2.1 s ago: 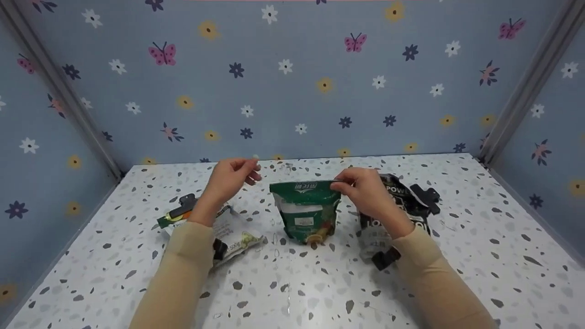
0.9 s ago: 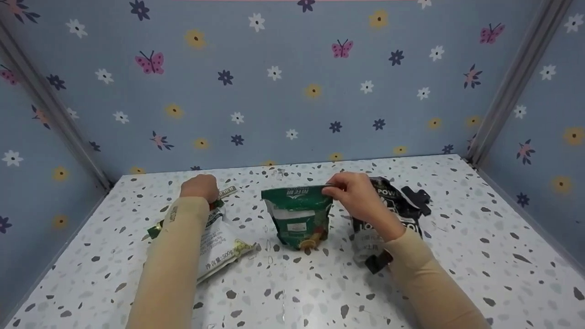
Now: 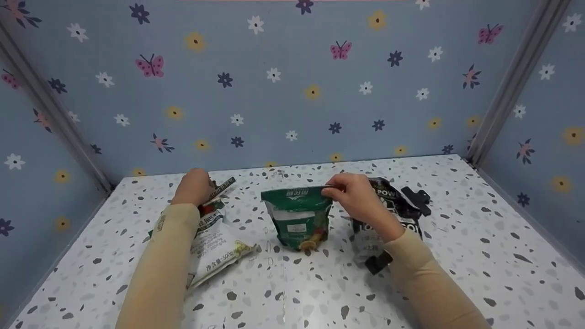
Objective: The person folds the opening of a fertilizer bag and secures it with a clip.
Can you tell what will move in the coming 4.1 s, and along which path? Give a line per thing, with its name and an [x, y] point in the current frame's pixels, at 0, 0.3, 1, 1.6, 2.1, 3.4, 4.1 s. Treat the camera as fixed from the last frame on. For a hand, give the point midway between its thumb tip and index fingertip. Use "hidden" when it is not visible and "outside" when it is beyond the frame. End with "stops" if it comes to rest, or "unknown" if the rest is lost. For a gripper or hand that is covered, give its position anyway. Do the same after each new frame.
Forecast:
metal clip with crown-shaped handle: [217, 191] [220, 184] [253, 168] [287, 176] [297, 185] [303, 191] [298, 191]
left hand: [206, 187] [213, 177] [246, 155] [278, 161] [289, 171] [296, 175] [273, 201]
right hand: [317, 188] [316, 189] [316, 194] [314, 195] [315, 194] [309, 200] [309, 205]

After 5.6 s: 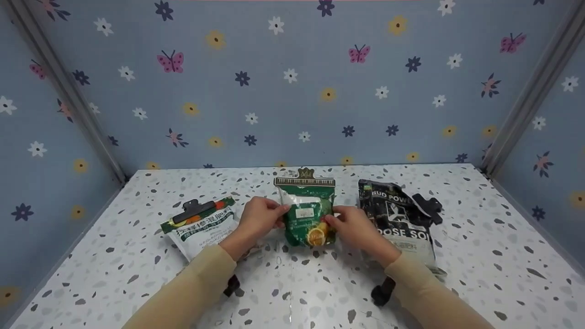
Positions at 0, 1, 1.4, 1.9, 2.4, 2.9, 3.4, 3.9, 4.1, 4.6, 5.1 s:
small green fertilizer bag: [307, 216] [303, 227] [303, 228] [296, 225] stops
metal clip with crown-shaped handle: [305, 180] [303, 201] stops
left hand: [282, 205] [278, 215] [277, 212] [303, 207] [340, 200] [375, 182] [367, 184] [360, 185] [360, 185] [358, 181] [359, 179]
right hand: [318, 212] [313, 223] [319, 218] [343, 211] [387, 197] [421, 184] [418, 192] [408, 205] [409, 206] [418, 201] [418, 197]

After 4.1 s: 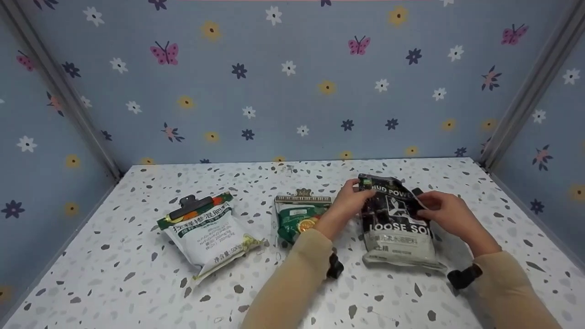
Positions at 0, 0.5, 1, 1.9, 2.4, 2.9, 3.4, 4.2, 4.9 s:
black Bud Power fertilizer bag: [397, 220] [397, 220] [400, 219] [399, 218] [396, 215] [395, 207] stops
left hand: [360, 180] [357, 175] [359, 173] [366, 171] [366, 166] [369, 161] [369, 163] [369, 163] [378, 164]
right hand: [409, 200] [418, 195] [418, 191] [419, 187] [420, 185] [422, 184] [422, 184] [426, 189] [411, 180]

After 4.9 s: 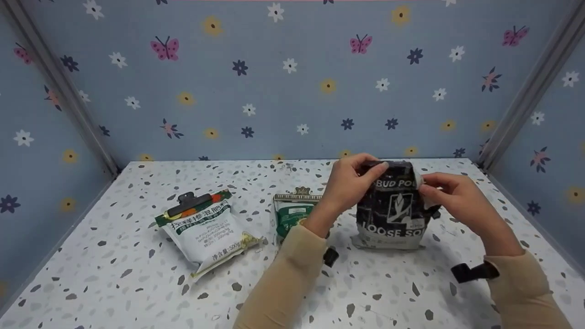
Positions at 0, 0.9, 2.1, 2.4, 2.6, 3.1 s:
left hand: [379, 163] [392, 165] [402, 164] stops
right hand: [411, 179] [401, 164] [407, 167] [405, 170] [407, 176] [417, 192]

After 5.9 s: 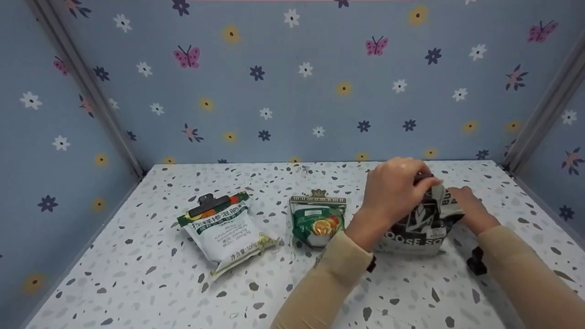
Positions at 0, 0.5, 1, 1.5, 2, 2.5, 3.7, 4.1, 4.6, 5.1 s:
black plastic clip: hidden hidden [455, 197] [458, 191] [455, 191] [461, 189] [458, 188] [447, 192] stops

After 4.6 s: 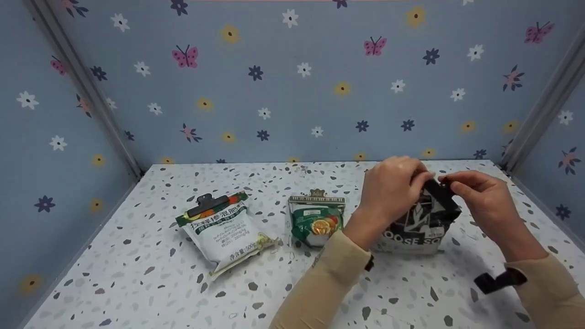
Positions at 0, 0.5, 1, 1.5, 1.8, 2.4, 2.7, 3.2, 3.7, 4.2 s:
black Bud Power fertilizer bag: [415, 216] [414, 215] [411, 211] [408, 207] [407, 205] [407, 205] [409, 215] [412, 223] [411, 224] hidden
black plastic clip: [442, 195] [442, 194] [442, 191] [437, 186] [434, 182] [430, 179] [426, 185] [423, 195] [418, 198] [419, 199]
left hand: [422, 171] [419, 172] [389, 173] [373, 202] [370, 199] [370, 195] [370, 203] [370, 210] [377, 218] unknown
right hand: [441, 175] [435, 202] [433, 210] [435, 204] [433, 204] [429, 200] [428, 207] [428, 216] [429, 210] unknown

